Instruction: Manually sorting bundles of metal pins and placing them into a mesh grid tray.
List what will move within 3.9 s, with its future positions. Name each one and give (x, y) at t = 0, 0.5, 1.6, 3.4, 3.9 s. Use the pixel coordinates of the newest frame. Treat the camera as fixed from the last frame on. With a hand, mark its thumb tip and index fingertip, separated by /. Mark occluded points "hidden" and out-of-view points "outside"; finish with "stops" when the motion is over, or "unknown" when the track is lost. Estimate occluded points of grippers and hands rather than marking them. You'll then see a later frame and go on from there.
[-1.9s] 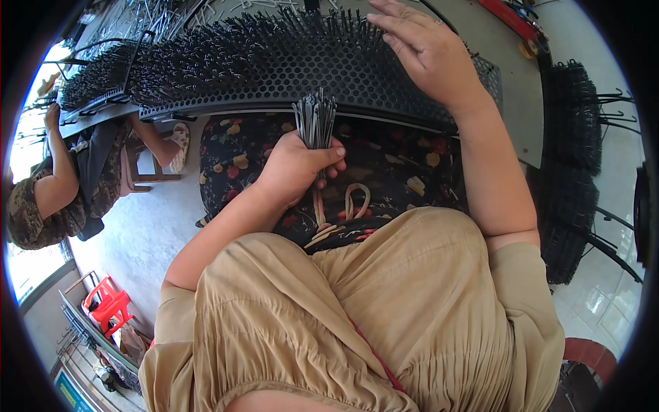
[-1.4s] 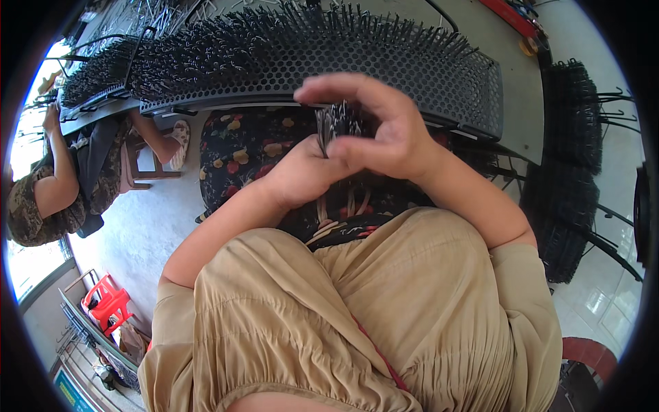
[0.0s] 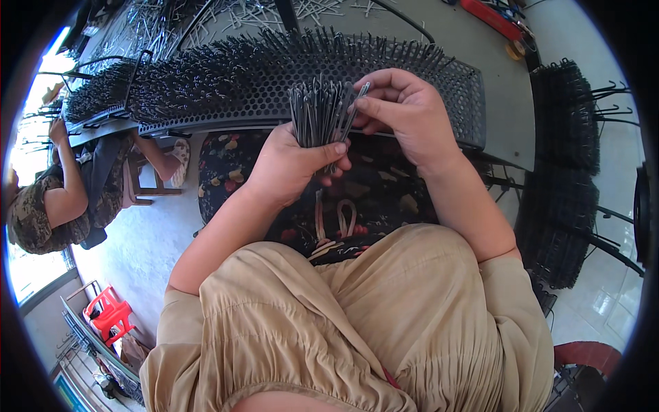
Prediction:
large bundle of metal pins: (319, 118) (309, 120) (299, 122) hidden (298, 124)
small bunch of metal pins: (352, 111) (405, 53) hidden hidden hidden
left hand: (342, 145)/(342, 141) (330, 143)/(333, 141) (316, 142)/(323, 138) unknown
right hand: (361, 100)/(357, 80) (443, 47)/(442, 40) (409, 38)/(399, 22) (400, 36)/(397, 31) (404, 36)/(401, 26)

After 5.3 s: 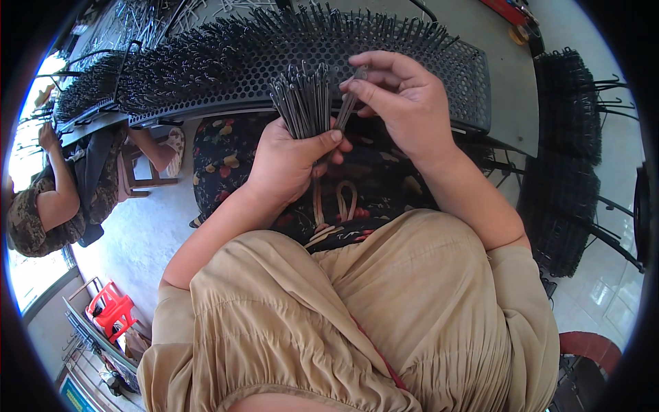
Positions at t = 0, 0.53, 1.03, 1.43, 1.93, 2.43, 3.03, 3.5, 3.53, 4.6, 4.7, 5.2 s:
small bunch of metal pins: (349, 101) (442, 29) (434, 27) (423, 31) (429, 34) (412, 32) (418, 41) (414, 26) (411, 24) (407, 22) (409, 24) hidden
left hand: (337, 130)/(338, 124) (326, 129)/(327, 123) stops
right hand: (354, 85)/(356, 55) (469, 25)/(477, 17) (465, 20)/(475, 19) (449, 31)/(456, 23) (457, 30)/(464, 20) (434, 30)/(436, 20) (449, 44)/(449, 36) (429, 22)/(427, 14) (427, 20)/(427, 9) (422, 13)/(422, 3) (425, 14)/(423, 6) (421, 17)/(422, 12)

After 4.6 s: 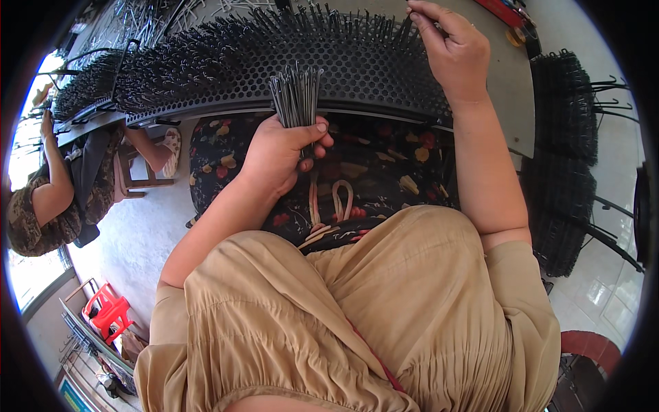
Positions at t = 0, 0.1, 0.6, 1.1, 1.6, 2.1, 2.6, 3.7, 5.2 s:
large bundle of metal pins: (297, 102) (297, 102) (299, 101) (311, 102) (314, 105) (324, 114) (319, 111) (307, 110) hidden
small bunch of metal pins: hidden hidden hidden hidden (353, 102) (377, 105) (379, 94) (466, 42) (427, 33)
right hand: (420, 13)/(420, 4) (423, 15)/(421, 7) (419, 18)/(420, 13) (357, 90)/(352, 70) (361, 90)/(362, 82) (399, 79)/(395, 72) (415, 62)/(410, 56) (503, 42)/(503, 35) (443, 22)/(441, 13)

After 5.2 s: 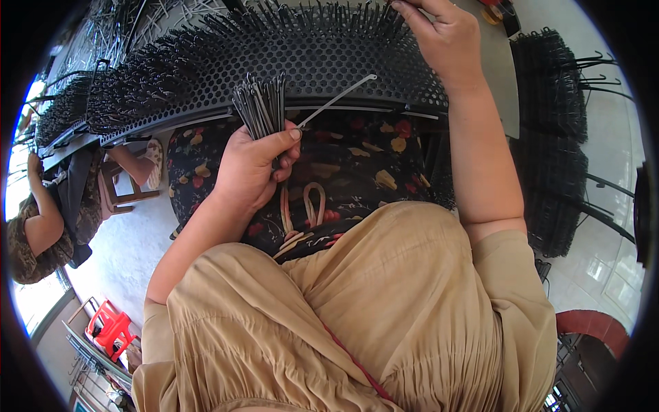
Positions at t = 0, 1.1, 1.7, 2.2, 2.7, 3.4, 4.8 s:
large bundle of metal pins: hidden (289, 114) (277, 112) (262, 107) (223, 117) (224, 119) hidden
small bunch of metal pins: (385, 14) (434, 10) hidden hidden hidden hidden hidden
small bunch of metal pins: hidden hidden hidden (297, 94) (256, 30) (244, 17) (257, 9)
right hand: (401, 1)/outside (425, 21)/outside (408, 16)/(402, 6) (323, 61)/(321, 30) outside outside outside

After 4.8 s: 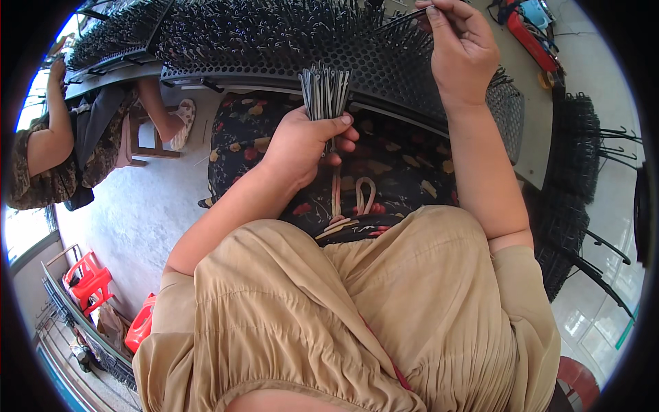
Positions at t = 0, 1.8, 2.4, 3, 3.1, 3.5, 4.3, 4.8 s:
right hand: (434, 8)/(435, 6) (398, 1)/outside (420, 2)/outside (406, 7)/outside (408, 6)/outside (397, 18)/(391, 5) (395, 7)/(401, 4) outside

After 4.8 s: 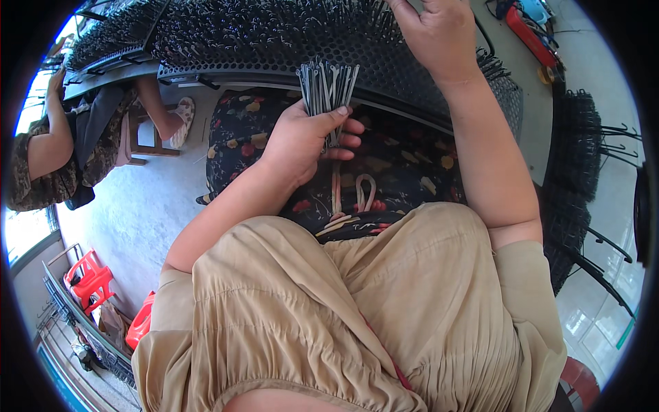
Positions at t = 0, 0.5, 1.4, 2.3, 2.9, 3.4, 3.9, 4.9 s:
small bunch of metal pins: hidden hidden (363, 87) (430, 41) (438, 33) (437, 36) (431, 32) (416, 24)
left hand: (345, 109)/(346, 110) (341, 107)/(344, 107) (357, 110)/(361, 104) (354, 112)/(354, 110) stops
right hand: outside (383, 19)/(384, 8) (365, 76)/(362, 60) (463, 34)/(466, 31) (482, 34)/(488, 34) (478, 36)/(482, 34) (474, 30)/(478, 28) (446, 7)/(449, 7)

